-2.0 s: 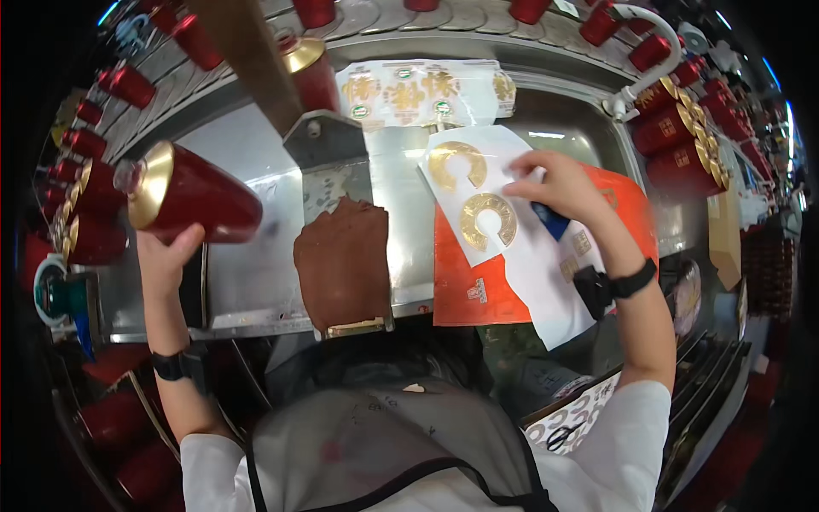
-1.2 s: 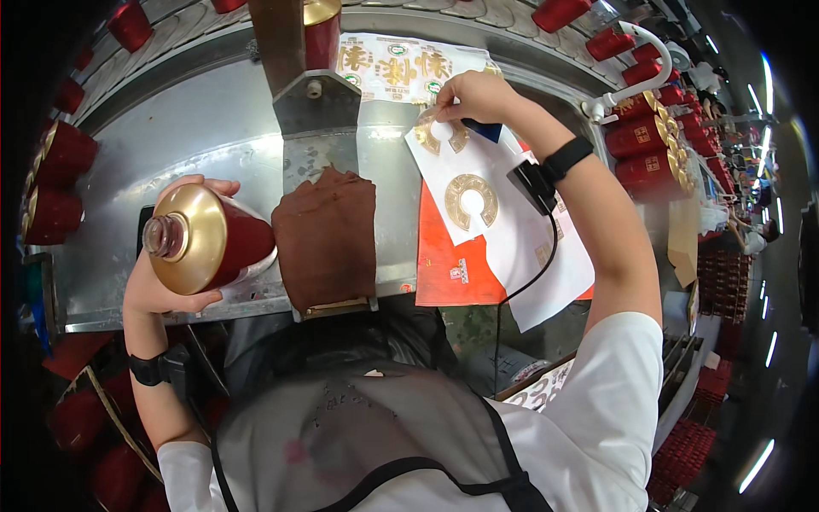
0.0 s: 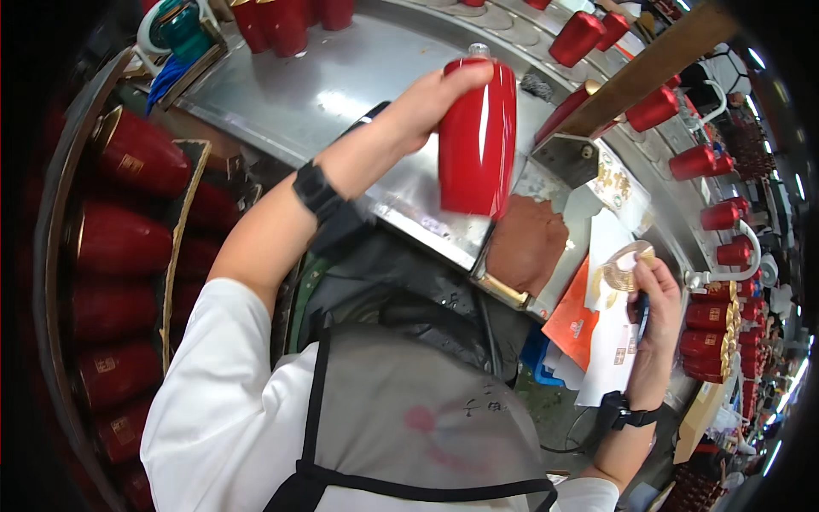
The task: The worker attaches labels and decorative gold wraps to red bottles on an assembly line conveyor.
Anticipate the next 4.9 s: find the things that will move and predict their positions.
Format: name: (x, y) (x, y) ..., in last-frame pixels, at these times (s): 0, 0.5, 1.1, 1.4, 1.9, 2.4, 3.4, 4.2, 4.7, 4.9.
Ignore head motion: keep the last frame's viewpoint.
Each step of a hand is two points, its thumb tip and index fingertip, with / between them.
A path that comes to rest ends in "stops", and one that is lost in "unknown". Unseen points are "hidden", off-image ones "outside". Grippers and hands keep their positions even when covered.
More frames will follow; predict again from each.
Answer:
red bottle with gold shoulder: (477, 134) (490, 167) stops
gold ring-shaped decal: (628, 266) (580, 208) (530, 152) (516, 152) stops
blue plastic squeegee: (642, 314) (587, 290) (550, 246) (533, 242) (533, 238) (532, 236) (541, 237) stops
left hand: (489, 70)/(494, 86) (490, 223)/(501, 128) (494, 155)/(485, 163) (483, 172)/(463, 169) (483, 165)/(467, 161) (487, 157)/(471, 160) (482, 140)/(478, 137) (505, 174)/(506, 134) (500, 152)/(509, 130) (498, 146)/(513, 133)
right hand: (639, 263)/(633, 259) (588, 223)/(585, 199) (554, 178)/(555, 158) (537, 181)/(548, 171) (536, 175)/(544, 170) (538, 172)/(540, 168) (536, 171)/(540, 171) stops

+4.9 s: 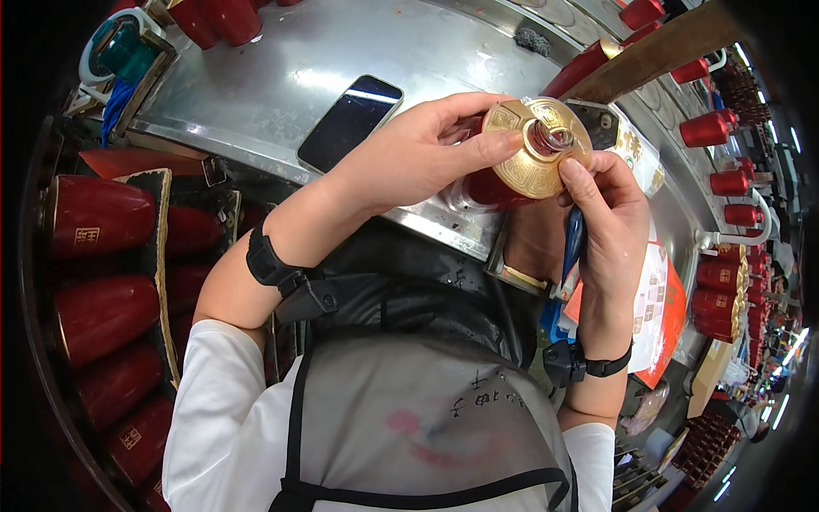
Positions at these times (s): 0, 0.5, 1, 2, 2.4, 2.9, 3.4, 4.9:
red bottle with gold shoulder: (514, 164) (513, 161) (515, 166) (523, 165) (524, 153) (511, 156) (510, 155) (513, 146)
gold ring-shaped decal: (537, 146) (535, 145) (545, 152) (546, 154) (534, 149) (510, 148) (507, 149) (509, 141)
blue plastic squeegee: (573, 243) (575, 237) (585, 240) (595, 233) (593, 228) (566, 227) (571, 219) (579, 221)
left hand: (519, 141)/(528, 112) (517, 141)/(526, 112) (514, 121)/(531, 117) (520, 133)/(531, 106) (525, 184)/(528, 103) (509, 184)/(514, 112) (503, 212)/(522, 113) (527, 182)/(529, 108)
right hand: (565, 165)/(571, 164) (564, 163)/(568, 165) (570, 171)/(580, 168) (575, 165)/(582, 159) (566, 155)/(573, 157) (534, 159)/(541, 155) (537, 156)/(544, 151) (541, 152)/(550, 152)

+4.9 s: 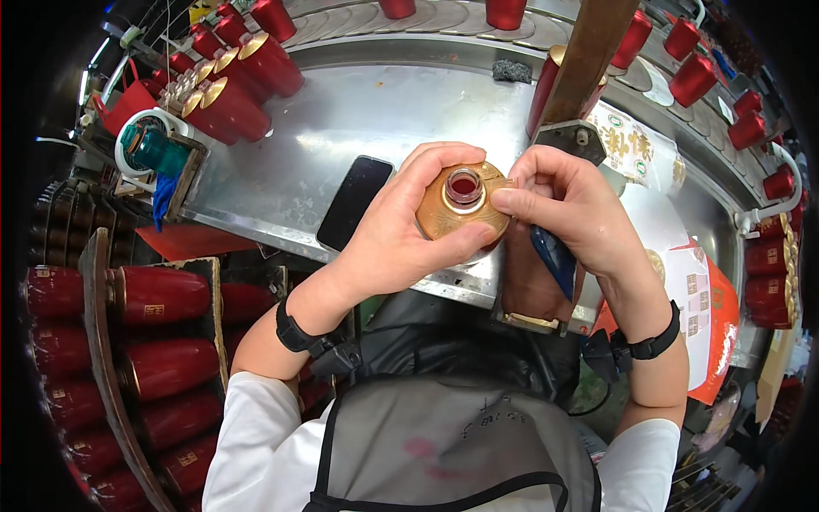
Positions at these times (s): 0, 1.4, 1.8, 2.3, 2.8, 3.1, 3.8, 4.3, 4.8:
red bottle with gold shoulder: (462, 207) (457, 220) (451, 223) (450, 224) (451, 227) stops
gold ring-shaped decal: (463, 201) (457, 215) (451, 219) (451, 221) (452, 224) (451, 225) (447, 227) (443, 231) (450, 228)
blue plastic squeegee: (554, 260) (542, 259) (534, 291) (538, 285) (533, 290) (534, 289) (551, 194) (554, 206) (535, 218)
left hand: (487, 236)/(478, 161) (467, 245)/(483, 177) (466, 278)/(468, 167) (464, 280)/(473, 169) (462, 282)/(475, 172) (461, 283)/(475, 173) (458, 286)/(464, 173) stops
right hand: (498, 202)/(510, 198) (506, 185)/(517, 186) (471, 249)/(479, 189) (474, 232)/(477, 192) (468, 251)/(479, 196) (472, 251)/(479, 196) (550, 198)/(543, 159) (535, 226)/(541, 194) (535, 213)/(539, 185)

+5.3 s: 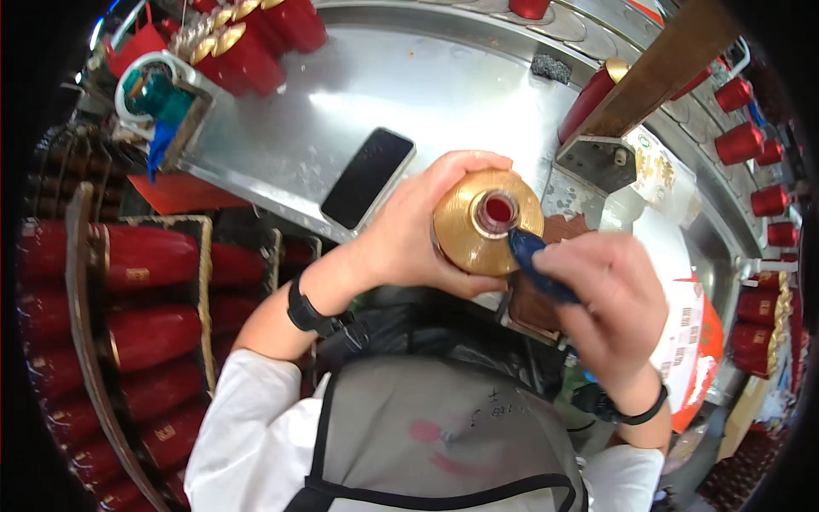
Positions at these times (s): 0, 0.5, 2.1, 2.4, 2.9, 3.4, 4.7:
red bottle with gold shoulder: (484, 225) (498, 222) (513, 222) (500, 230) (494, 237) (497, 241) (501, 238)
gold ring-shaped decal: (488, 221) (509, 214) (528, 213) (519, 221) (511, 226) (513, 232) (515, 233)
blue plastic squeegee: (540, 265) (541, 320) (601, 311) (558, 314) (537, 307) (567, 336) (582, 334)
left hand: (487, 287)/(504, 167) (512, 276)/(512, 160) (516, 280)/(528, 168) (501, 272)/(516, 176) (498, 267)/(494, 189) (486, 269)/(503, 233) (489, 273)/(491, 249)
right hand: (567, 291)/(555, 263) (557, 313)/(534, 287) (586, 307)/(601, 279) (567, 306)/(577, 291) (546, 301)/(564, 288) (598, 321)/(577, 324) (619, 316)/(600, 320)

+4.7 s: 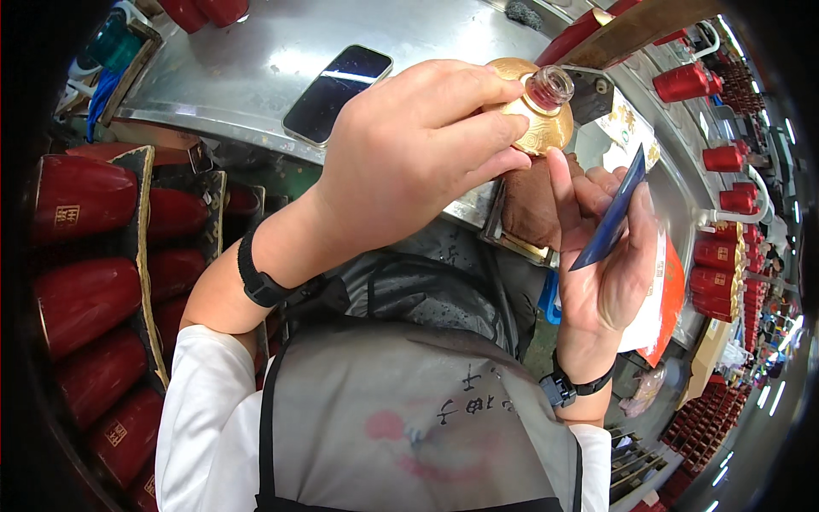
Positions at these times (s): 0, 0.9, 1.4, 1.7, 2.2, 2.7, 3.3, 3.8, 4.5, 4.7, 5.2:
red bottle with gold shoulder: (522, 118) (535, 121) (525, 126) (521, 122) (528, 122) (538, 121) (533, 121) (538, 125) (534, 121) (533, 121) (513, 122)
gold ring-shaped decal: (537, 113) (550, 117) (544, 119) (543, 117) (547, 118) (553, 120) (551, 117) (553, 121) (552, 120) (553, 120) (529, 116)
blue plastic squeegee: (612, 212) (569, 216) (562, 210) (565, 207) (552, 239) (584, 214) (559, 206) (576, 218) (556, 204) (561, 204) (573, 205)
left hand: (504, 159)/(515, 125) (511, 147)/(532, 132) (507, 151)/(533, 129) (508, 151)/(535, 130) (512, 154)/(535, 136) (509, 142)/(533, 130) (507, 148)/(521, 135) (514, 137)/(524, 126) (520, 133)/(527, 120) (519, 132)/(526, 120) (507, 134)/(515, 106)
right hand: (645, 192)/(630, 195) (584, 190)/(585, 172) (539, 170)/(559, 158) (541, 170)/(559, 158) (548, 195)/(562, 190) (561, 211)/(595, 187) (548, 223)/(562, 201) (552, 217)/(586, 199) (540, 214)/(561, 187) (543, 209)/(564, 185) (564, 156)/(571, 151)

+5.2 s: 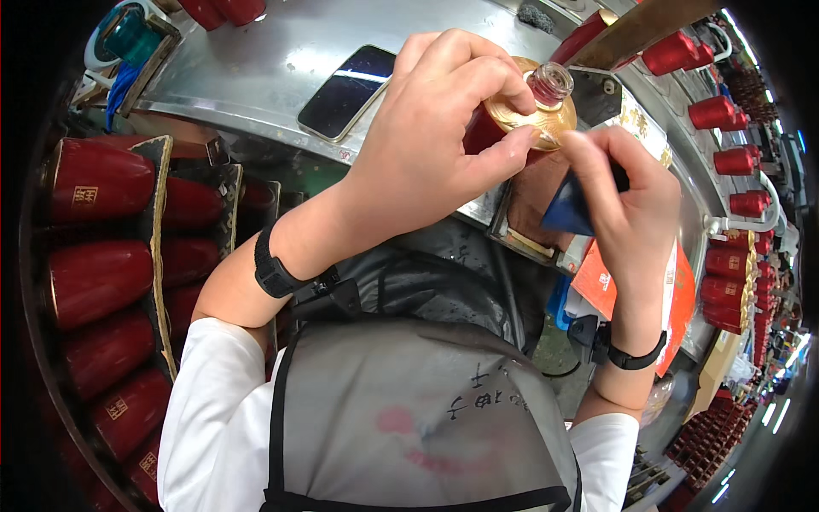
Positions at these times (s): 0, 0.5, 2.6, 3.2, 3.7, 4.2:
blue plastic squeegee: (578, 202) (585, 206) (606, 173) (631, 165) (614, 181) (593, 158)
left hand: (513, 130)/(519, 102) (515, 129)/(523, 104) (513, 161)/(531, 117) (511, 163)/(532, 125) (506, 165)/(525, 135) (505, 174)/(516, 84)
right hand: (569, 154)/(577, 149) (567, 138)/(584, 132) (601, 183)/(619, 150) (630, 178)/(646, 138) (601, 191)/(612, 158) (596, 171)/(602, 138)

